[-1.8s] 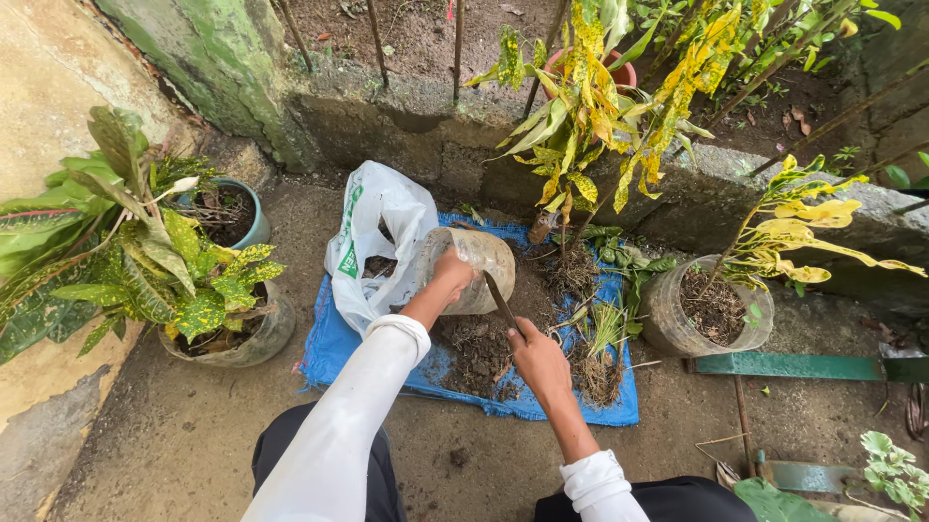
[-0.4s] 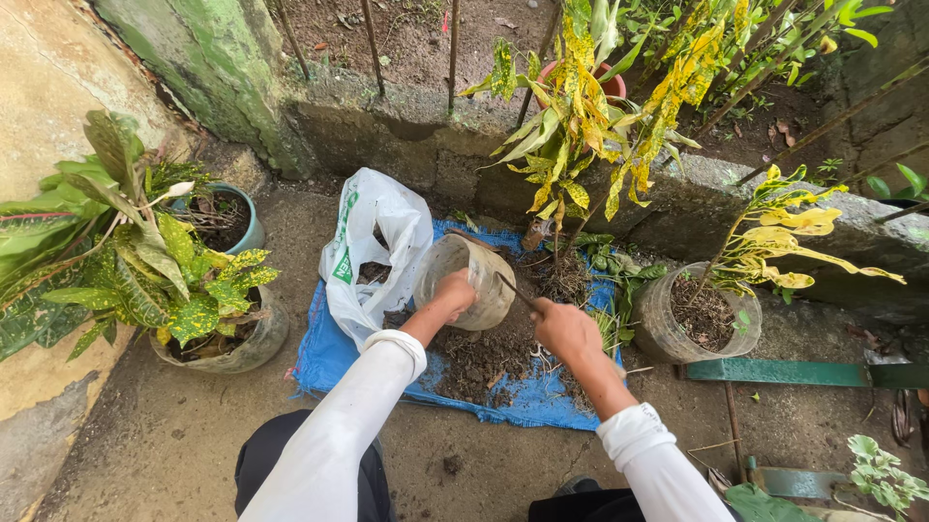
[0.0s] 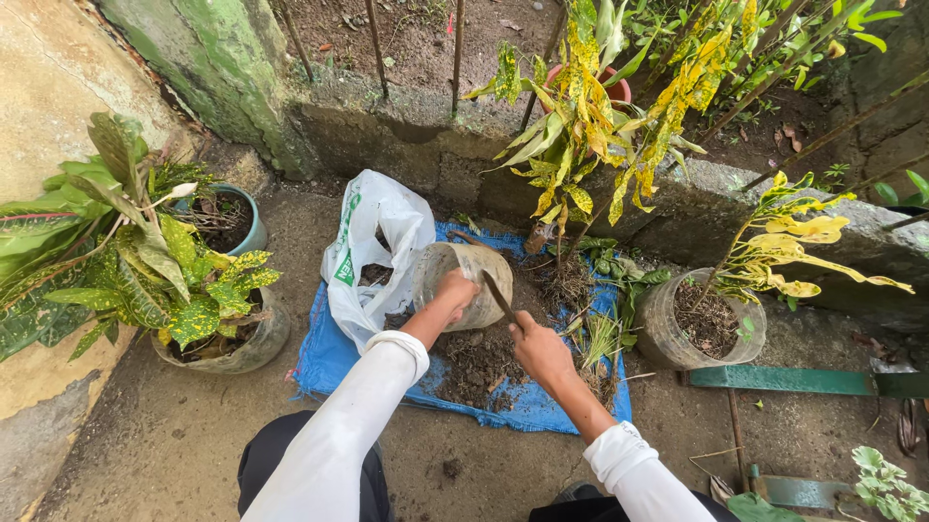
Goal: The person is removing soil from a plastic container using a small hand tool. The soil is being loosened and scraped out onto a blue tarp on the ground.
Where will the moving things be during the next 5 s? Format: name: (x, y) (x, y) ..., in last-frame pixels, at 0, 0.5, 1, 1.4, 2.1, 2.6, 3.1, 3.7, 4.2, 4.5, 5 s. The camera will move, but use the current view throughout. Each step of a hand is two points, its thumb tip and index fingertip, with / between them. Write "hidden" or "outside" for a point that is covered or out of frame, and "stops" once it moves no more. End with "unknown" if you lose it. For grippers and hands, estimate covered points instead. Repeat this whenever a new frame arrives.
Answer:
wooden-handled knife: (509, 315) (515, 315) (520, 316) (517, 317) (525, 315) (524, 317) (524, 314) (524, 316) (519, 316) (536, 300) (500, 324)
left hand: (479, 286)/(474, 279) (482, 287)/(475, 277) (477, 286)/(469, 276) (466, 282)/(443, 252) (471, 291)/(458, 254) (469, 293)/(458, 258) (471, 297)/(463, 259) (472, 298)/(460, 259) (470, 288)/(448, 255) (465, 274)/(437, 249) (461, 294)/(431, 268)
right hand: (515, 325)/(521, 324) (512, 320)/(520, 319) (519, 326)/(528, 328) (523, 330)/(528, 328) (530, 326)/(533, 324) (536, 327)/(533, 322) (534, 326)/(534, 322) (532, 326)/(533, 320) (522, 327)/(526, 319) (534, 307)/(542, 302) (498, 332)/(506, 337)

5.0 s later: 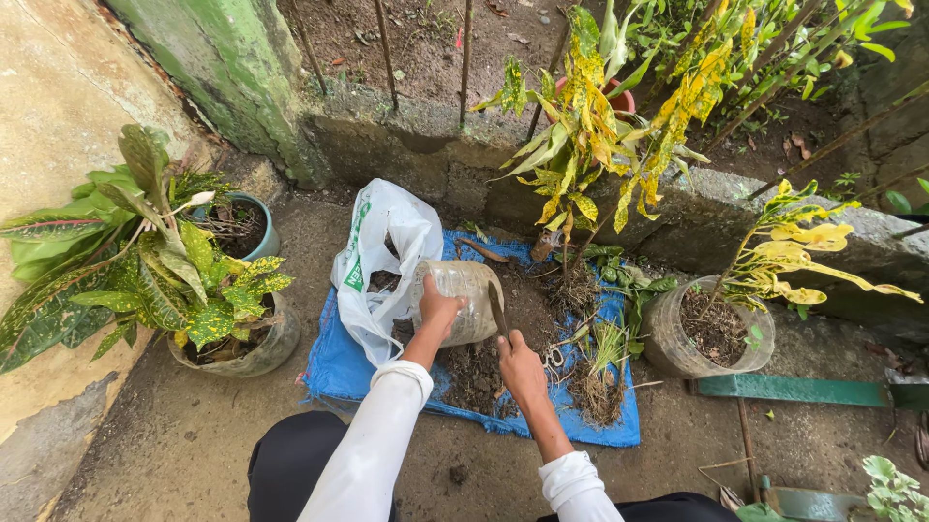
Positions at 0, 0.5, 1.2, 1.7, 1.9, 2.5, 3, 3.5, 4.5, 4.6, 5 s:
wooden-handled knife: (504, 331) (517, 345) (526, 338) (526, 334) (525, 336) (497, 335) (509, 326) (512, 324) (510, 315) stops
right hand: (502, 338)/(510, 344) (512, 343)/(519, 351) (526, 341)/(532, 345) (528, 338)/(535, 339) (524, 341)/(534, 342) (496, 338)/(508, 341) (505, 331)/(515, 335) (513, 329)/(521, 336) (506, 319)/(516, 325) (509, 320)/(518, 325) (515, 320)/(525, 327)

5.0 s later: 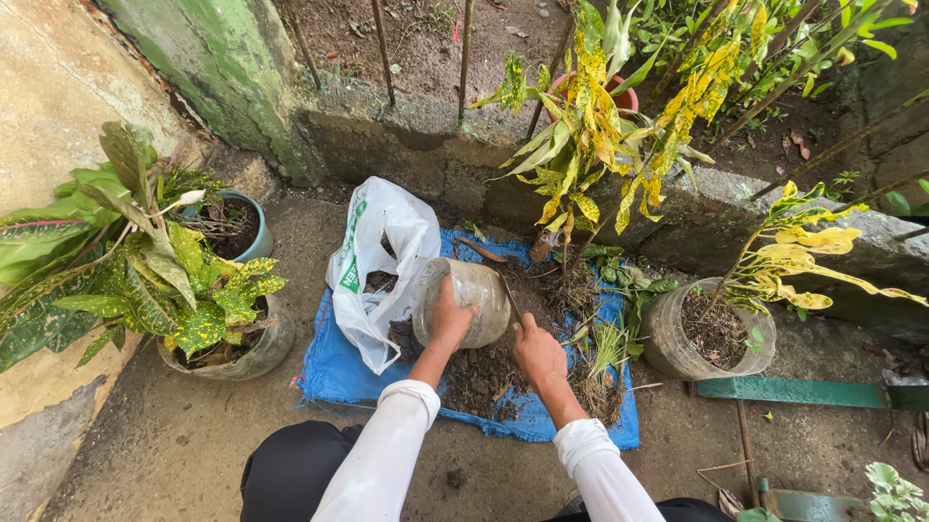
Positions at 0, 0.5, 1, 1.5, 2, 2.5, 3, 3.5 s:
wooden-handled knife: (518, 319) (524, 319) (514, 333) stops
left hand: (478, 309)/(452, 277) (485, 287)/(481, 286) (486, 306)/(483, 294) (484, 306)/(480, 295) (481, 305)/(478, 295) (482, 306)/(478, 295) (483, 297)/(478, 284) (475, 298)/(469, 298)
right hand: (518, 325)/(527, 331) (522, 323)/(532, 331) (511, 339)/(522, 347) (505, 336)/(515, 345) (510, 335)/(516, 346) (501, 334)/(507, 347) (512, 332)/(507, 345) (508, 331)/(516, 345)

